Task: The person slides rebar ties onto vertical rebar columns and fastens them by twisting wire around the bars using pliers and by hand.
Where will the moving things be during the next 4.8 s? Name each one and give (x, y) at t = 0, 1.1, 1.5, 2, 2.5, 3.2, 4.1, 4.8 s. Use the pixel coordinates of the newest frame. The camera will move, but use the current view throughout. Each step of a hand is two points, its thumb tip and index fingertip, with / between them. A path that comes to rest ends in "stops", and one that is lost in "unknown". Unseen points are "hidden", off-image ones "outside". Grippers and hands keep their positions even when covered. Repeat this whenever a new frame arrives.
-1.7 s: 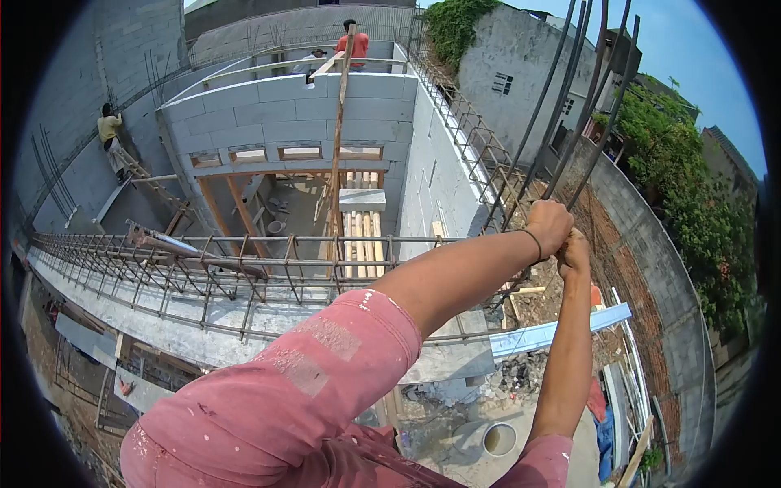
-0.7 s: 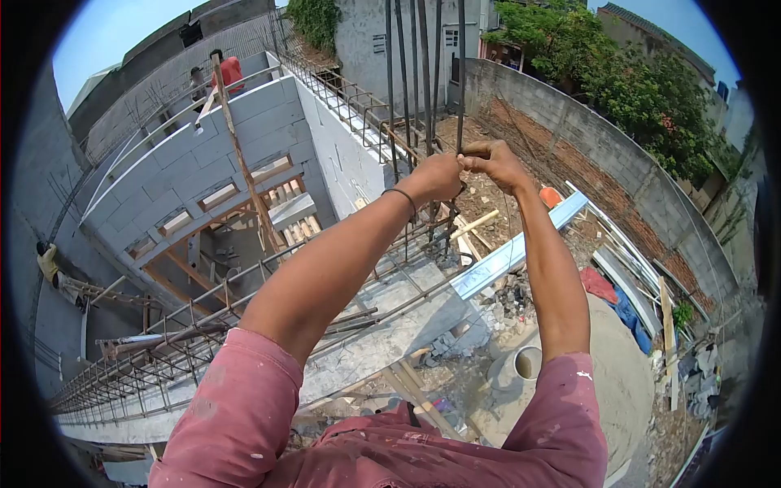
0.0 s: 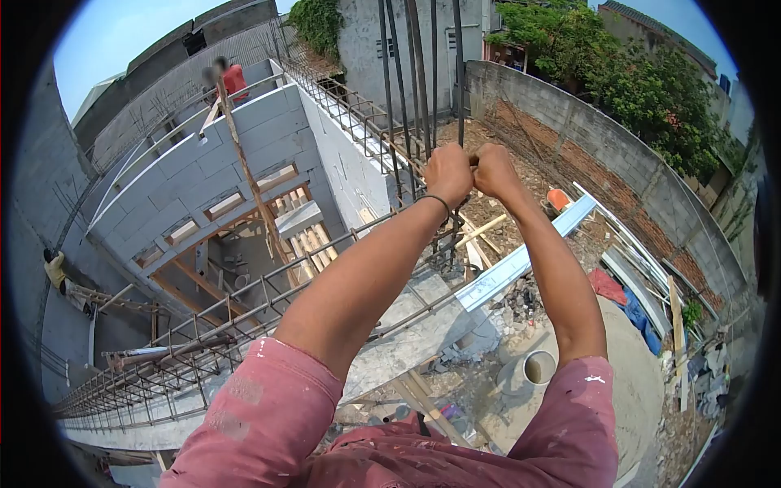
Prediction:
left hand: (463, 169)/(456, 166) (473, 166)/(471, 166) unknown

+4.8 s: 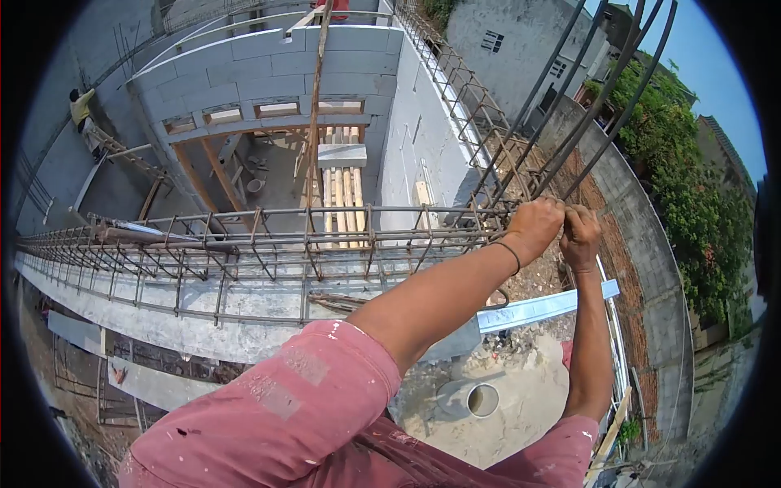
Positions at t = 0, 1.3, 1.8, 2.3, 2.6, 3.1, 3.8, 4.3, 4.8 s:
steel tying pliers: (340, 303) (346, 309) (618, 280) (579, 233) (593, 228) (582, 220) (564, 254) (552, 253) (549, 259)
left hand: (552, 216)/(553, 212) (311, 367)/(319, 356) (325, 362)/(333, 353) (324, 370)/(331, 358) (314, 367)/(319, 355) (309, 367)/(313, 356) (302, 369)/(307, 358) (305, 358)/(310, 347) (305, 352)/(309, 342)
right hand: (568, 218)/(565, 210) (375, 325)/(371, 308) (619, 275)/(624, 281) (601, 253)/(594, 233) (605, 250)/(600, 222) (600, 239)/(596, 217) (552, 263)/(559, 276) (541, 256)/(541, 267) (537, 252)/(539, 268)

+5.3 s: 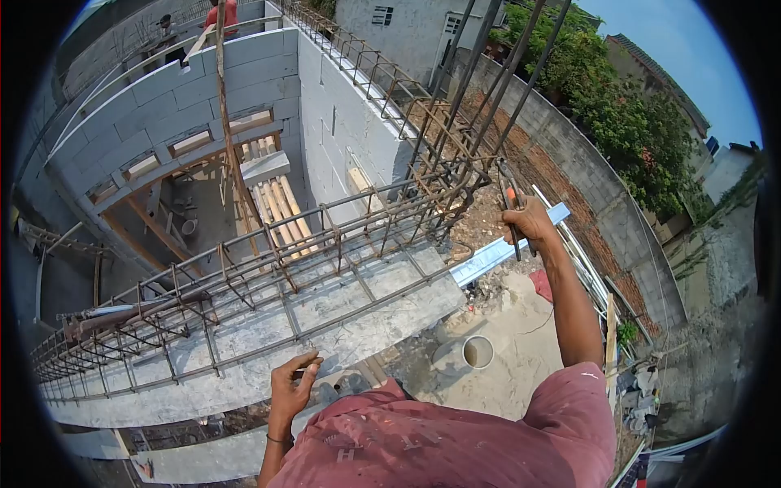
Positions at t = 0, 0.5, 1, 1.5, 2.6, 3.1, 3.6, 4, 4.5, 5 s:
steel tying pliers: (509, 205) (526, 195) (528, 192) (521, 198) (378, 336) (358, 356) (360, 296) (376, 298) stops
thin binding wire: hidden hidden hidden hidden (378, 322) (329, 341) (287, 346) (316, 344) (490, 234) (497, 222)
left hand: (315, 366)/(315, 354) (309, 368)/(308, 356) (309, 365)/(309, 351) (309, 369)/(309, 356) (364, 342)/(366, 292) (319, 330)/(332, 334) (282, 346)/(291, 340) (302, 334)/(307, 330) (438, 234)/(433, 210) (459, 191)/(449, 169)
right hand: (500, 215)/(506, 214) (535, 190)/(537, 213) (530, 212)/(540, 209) (534, 196)/(528, 221) (409, 350)/(396, 377) (377, 366)/(350, 355) (379, 316)/(374, 292) (327, 358)/(328, 354) (537, 259)/(532, 252) (532, 254)/(527, 246)

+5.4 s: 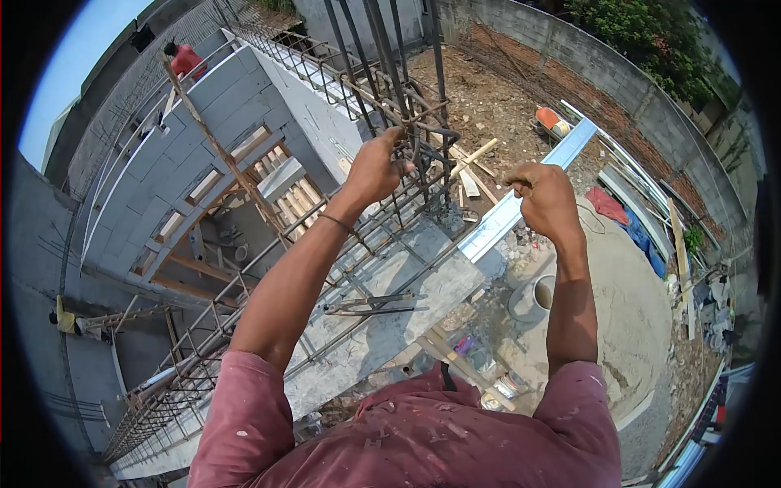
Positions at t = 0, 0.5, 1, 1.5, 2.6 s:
thin binding wire: (461, 168) (431, 154) (417, 170) (418, 169) (405, 170)
left hand: (411, 167)/(401, 132) (415, 165)/(402, 126) (413, 167)/(402, 147) (411, 164)/(405, 156) (401, 171)/(408, 164)
right hand: (521, 183)/(511, 178) (464, 147)/(450, 144) (426, 165)/(421, 169) (421, 178)/(418, 167) (404, 173)/(407, 174)

